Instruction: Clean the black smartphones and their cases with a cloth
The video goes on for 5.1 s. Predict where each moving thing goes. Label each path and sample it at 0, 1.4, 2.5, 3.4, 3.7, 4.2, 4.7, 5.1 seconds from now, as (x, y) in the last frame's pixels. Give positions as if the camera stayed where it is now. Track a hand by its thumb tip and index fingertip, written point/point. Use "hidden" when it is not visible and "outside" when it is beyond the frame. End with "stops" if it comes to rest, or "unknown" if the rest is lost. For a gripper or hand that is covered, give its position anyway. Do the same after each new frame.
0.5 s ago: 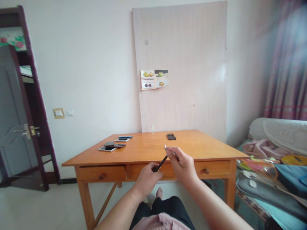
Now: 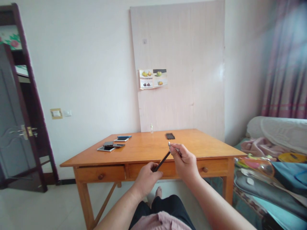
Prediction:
small grey cloth: (170, 145) (155, 170) (158, 168) (158, 169) (164, 157) (159, 163) (158, 172) (159, 168)
left hand: (161, 174)/(161, 170) (163, 174)/(162, 172) (154, 158)/(165, 171) (153, 157)/(165, 164) (155, 157)/(168, 170) (156, 159)/(167, 170) (154, 158)/(166, 168) (153, 156)/(166, 163)
right hand: (171, 154)/(169, 150) (161, 169)/(157, 167) (163, 170)/(159, 169) (162, 175)/(155, 171) (167, 163)/(163, 161) (165, 164)/(160, 164) (164, 171)/(160, 171) (165, 170)/(161, 169)

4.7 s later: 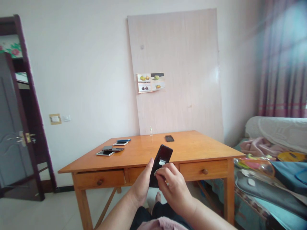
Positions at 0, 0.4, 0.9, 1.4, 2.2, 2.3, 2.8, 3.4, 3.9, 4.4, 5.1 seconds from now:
black smartphone: (161, 166) (160, 164) (158, 157) (150, 152) (149, 146) (150, 145) (151, 141) (147, 139) stops
small grey cloth: (156, 174) (158, 170) (161, 158) (165, 153) (169, 151) (169, 150) (164, 144) (153, 140) stops
left hand: (152, 160)/(165, 171) (152, 158)/(164, 165) (155, 158)/(161, 170) (157, 159)/(151, 162) (156, 151)/(148, 150) (156, 150)/(149, 149) (158, 146)/(151, 146) (153, 140)/(153, 141) (151, 138)/(151, 142) (148, 138)/(149, 139) (154, 139)/(154, 140)
right hand: (162, 174)/(158, 173) (163, 172)/(159, 172) (165, 153)/(165, 155) (166, 147)/(168, 150) (169, 145)/(171, 148) (168, 145)/(170, 148) (163, 141)/(165, 143) (153, 137)/(154, 140) (153, 138)/(154, 141) (156, 137)/(157, 139) (155, 138)/(155, 139)

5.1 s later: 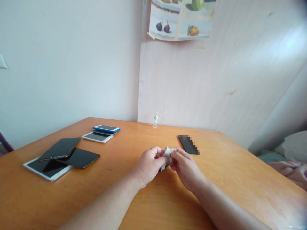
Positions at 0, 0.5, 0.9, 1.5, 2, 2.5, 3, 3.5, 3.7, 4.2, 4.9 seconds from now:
black smartphone: (162, 168) (162, 168) (161, 161) (163, 164) (159, 168) (162, 166) stops
small grey cloth: (167, 157) (165, 153) (176, 150) (177, 155) (161, 160) (168, 154) (170, 156) (167, 161) (159, 169) (166, 168) (181, 160)
left hand: (171, 158)/(168, 159) (165, 152)/(160, 153) (162, 173)/(154, 158) (165, 183)/(156, 161) (162, 180)/(155, 162) (162, 181)/(156, 156) (163, 180)/(157, 158) (162, 182)/(157, 165) (160, 179)/(156, 166) stops
right hand: (172, 154)/(171, 155) (164, 157)/(160, 155) (177, 148)/(176, 148) (178, 154)/(177, 155) (163, 160)/(160, 161) (168, 154)/(167, 156) (171, 158)/(170, 159) (170, 161)/(169, 163) (164, 169)/(161, 171) (170, 168)/(169, 170) (184, 161)/(183, 162)

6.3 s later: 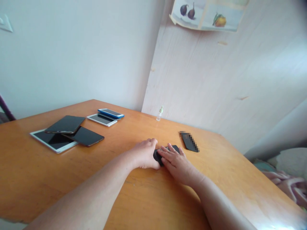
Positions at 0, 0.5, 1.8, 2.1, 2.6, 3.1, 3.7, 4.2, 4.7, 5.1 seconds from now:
small grey cloth: hidden hidden (170, 152) (179, 152) (180, 155) (178, 156) (162, 167) (161, 163) (161, 158) (161, 159)
left hand: (159, 166)/(157, 147) (159, 167)/(156, 153) (160, 168)/(157, 155) (160, 168)/(157, 155) (160, 168)/(157, 155) (160, 169)/(157, 155) (161, 166)/(157, 153) (160, 167)/(159, 147) (160, 167)/(159, 139) (160, 167)/(159, 140)
right hand: (164, 160)/(158, 151) (165, 156)/(161, 148) (170, 167)/(162, 157) (182, 162)/(177, 159) (178, 164)/(172, 161) (177, 163)/(172, 162) (166, 165)/(156, 159) (163, 160)/(155, 155) (163, 155)/(156, 150) (165, 160)/(159, 150)

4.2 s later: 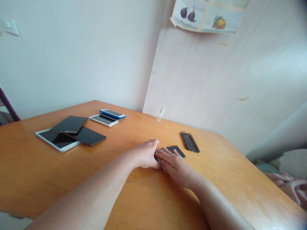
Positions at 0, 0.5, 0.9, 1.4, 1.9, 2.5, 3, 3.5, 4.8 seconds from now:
small grey cloth: (161, 163) (162, 158) (162, 160) (161, 160) (159, 160) (164, 160) (161, 161) (162, 168) (182, 153)
left hand: (160, 167)/(160, 147) (161, 168)/(159, 140) (161, 168)/(159, 141) (160, 167)/(159, 141) (160, 166)/(159, 142) (161, 168)/(159, 146) (161, 169)/(160, 148) (161, 169)/(158, 155) (161, 168)/(159, 154)
right hand: (164, 160)/(155, 155) (163, 156)/(157, 151) (165, 160)/(160, 150) (164, 159)/(157, 151) (161, 158)/(153, 151) (168, 159)/(161, 159) (165, 161)/(161, 163) (167, 163)/(165, 164) (183, 151)/(184, 154)

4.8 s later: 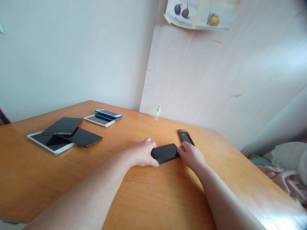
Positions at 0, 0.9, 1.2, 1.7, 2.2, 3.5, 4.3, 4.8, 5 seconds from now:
small grey cloth: (178, 150) (172, 147) hidden hidden hidden (177, 147) (177, 147) (178, 145) (181, 143)
right hand: (180, 149)/(180, 151) (171, 149)/(169, 150) (160, 152)/(156, 155) unknown

